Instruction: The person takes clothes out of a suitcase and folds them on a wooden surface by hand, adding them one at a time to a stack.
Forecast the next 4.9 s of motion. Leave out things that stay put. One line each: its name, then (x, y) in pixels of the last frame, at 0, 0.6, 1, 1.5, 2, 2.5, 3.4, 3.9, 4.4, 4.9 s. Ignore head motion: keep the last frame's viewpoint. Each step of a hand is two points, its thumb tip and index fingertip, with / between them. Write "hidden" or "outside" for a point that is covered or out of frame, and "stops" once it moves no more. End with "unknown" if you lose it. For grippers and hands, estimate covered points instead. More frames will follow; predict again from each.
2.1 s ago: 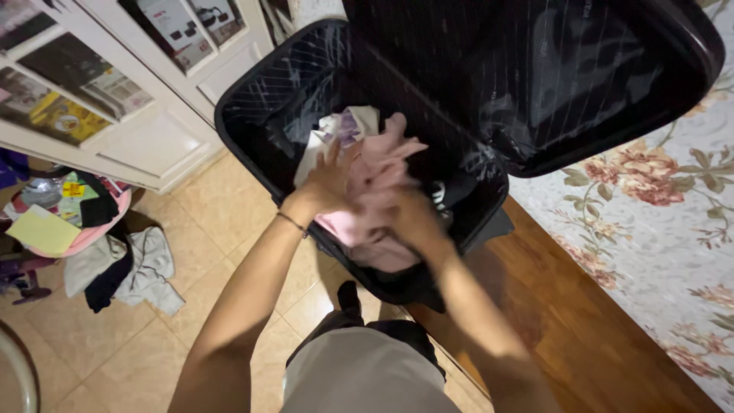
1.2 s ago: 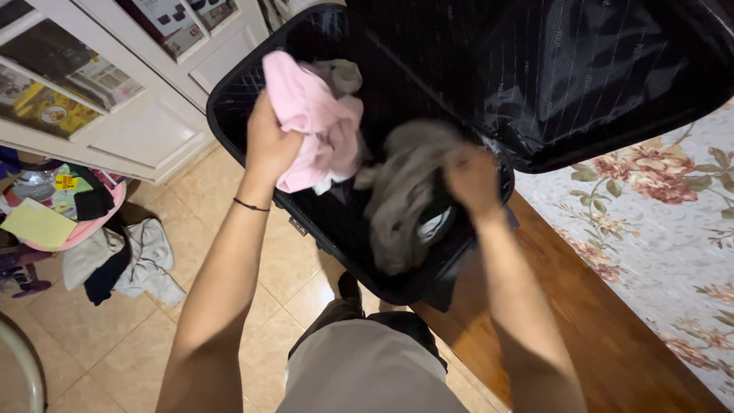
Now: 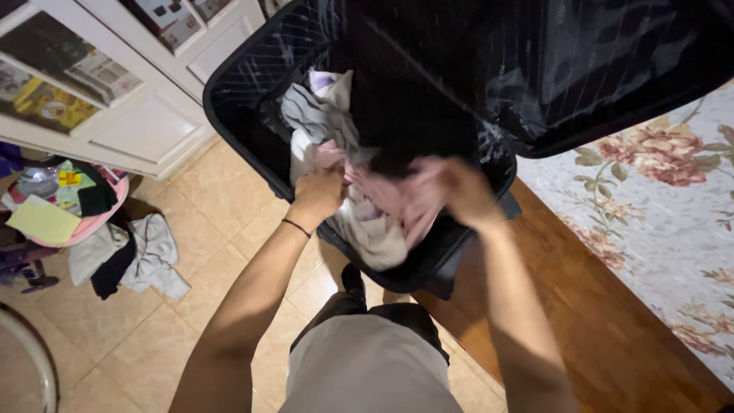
pink garment: (401, 193) (428, 221) (536, 197) (535, 198) (570, 218) (619, 240) (468, 159) (493, 184) stops
white garment with purple print: (358, 218) (325, 181) (325, 181) (325, 181) (361, 210) (381, 220) (447, 252) (531, 275) (519, 295) (555, 337)
left hand: (349, 191)/(341, 177) (402, 246)/(406, 191) (397, 215)/(415, 190) (420, 224)/(411, 176) (393, 261)/(395, 225) (372, 227)/(377, 208) (432, 227)/(438, 191) (425, 261)/(436, 237) (478, 322)/(510, 288) (495, 299)/(506, 275)
right hand: (437, 186)/(431, 173) (474, 211)/(458, 203) (620, 185)/(648, 174) (572, 210)/(573, 173) (636, 242)/(633, 200) (680, 271)/(661, 203) (445, 223)/(455, 191) (545, 272)/(581, 261) (506, 309)/(520, 289) (541, 331)/(533, 312)

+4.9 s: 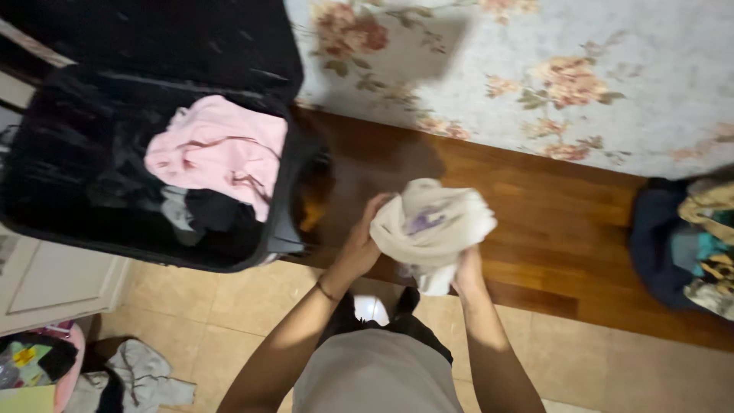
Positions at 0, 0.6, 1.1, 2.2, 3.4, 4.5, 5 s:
white garment with purple print: (431, 229) (407, 236) (414, 242) (458, 256) (605, 300) outside outside
left hand: (393, 228)/(392, 202) (400, 247)/(398, 217) (390, 236)/(403, 222) (448, 239)/(435, 224) (655, 277)/(651, 251) outside outside
right hand: (454, 229)/(444, 218) (418, 242)/(432, 217) (422, 242)/(426, 224) (506, 255)/(501, 252) (641, 295)/(642, 278) outside outside

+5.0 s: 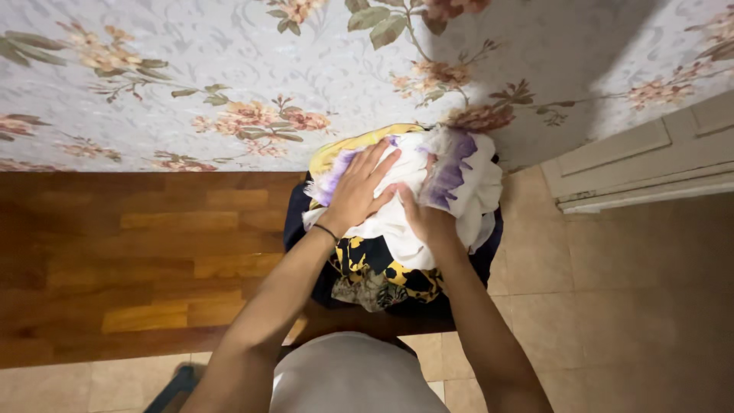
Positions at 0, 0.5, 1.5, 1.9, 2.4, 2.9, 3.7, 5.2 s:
left hand: (395, 188)/(397, 151) (392, 194)/(395, 149) (292, 228)/(277, 202) (270, 309)/(262, 285) (248, 333)/(252, 306) (195, 345)/(211, 314) (125, 349)/(139, 320) outside
right hand: (395, 194)/(429, 160) (413, 186)/(453, 150) (381, 265)/(399, 238) (283, 364)/(276, 328) (245, 359)/(256, 320) (205, 344)/(231, 302) (136, 350)/(171, 302) outside

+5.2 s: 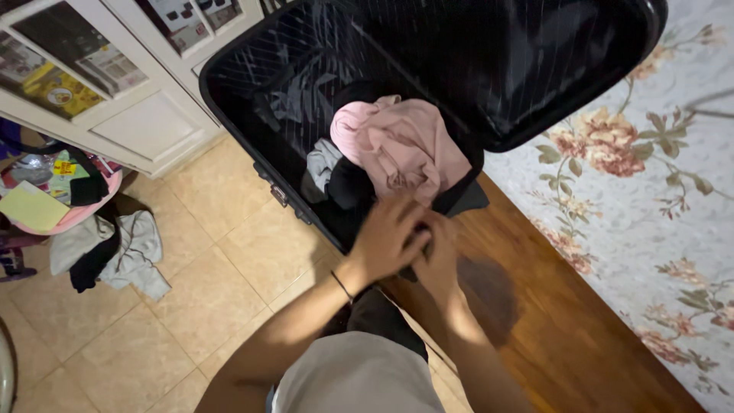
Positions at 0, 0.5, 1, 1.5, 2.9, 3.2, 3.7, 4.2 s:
pink garment: (399, 147) (388, 174) (364, 201) (540, 161) (460, 211) (440, 224) stops
left hand: (425, 233)/(424, 196) (406, 228)/(407, 220) (352, 196)/(352, 184) (401, 250)/(399, 242) (379, 231)/(387, 182) (401, 226)/(408, 187) (424, 258)/(437, 233) (427, 269)/(435, 254)
right hand: (415, 241)/(424, 219) (415, 219)/(443, 183) (372, 248)/(382, 184) (539, 189)/(586, 154) (473, 246)/(468, 212) (488, 260)/(474, 222) (462, 267)/(464, 251) (460, 282)/(451, 277)

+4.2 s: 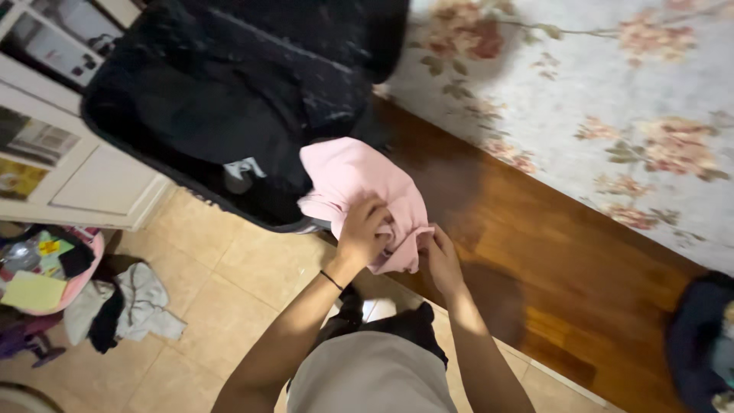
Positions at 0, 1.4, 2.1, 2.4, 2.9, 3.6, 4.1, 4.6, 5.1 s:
pink garment: (365, 197) (478, 257) (489, 264) (497, 265) (558, 303) outside outside outside outside
left hand: (386, 236)/(386, 219) (486, 276)/(487, 258) (505, 279)/(507, 254) (519, 279)/(527, 262) (599, 333)/(597, 325) outside outside outside outside
right hand: (424, 233)/(415, 231) (503, 292)/(527, 264) (535, 302)/(546, 288) (534, 308)/(550, 294) (610, 352)/(627, 323) outside outside outside outside

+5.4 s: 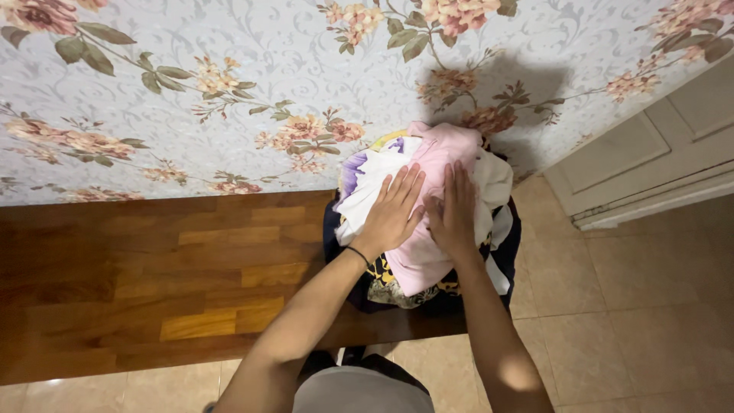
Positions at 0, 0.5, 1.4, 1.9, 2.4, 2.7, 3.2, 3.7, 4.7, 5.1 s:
left hand: (421, 210)/(421, 174) (407, 209)/(408, 173) (297, 324)/(298, 307) (264, 342)/(266, 319) (144, 367)/(154, 342) (96, 384)/(100, 357) (77, 382)/(80, 357) (69, 376)/(62, 355) outside outside
right hand: (427, 199)/(448, 167) (433, 205)/(461, 174) (309, 344)/(303, 323) (266, 354)/(261, 330) (140, 397)/(145, 357) (121, 400)/(118, 362) (111, 379)/(104, 352) (108, 371)/(94, 352) outside outside

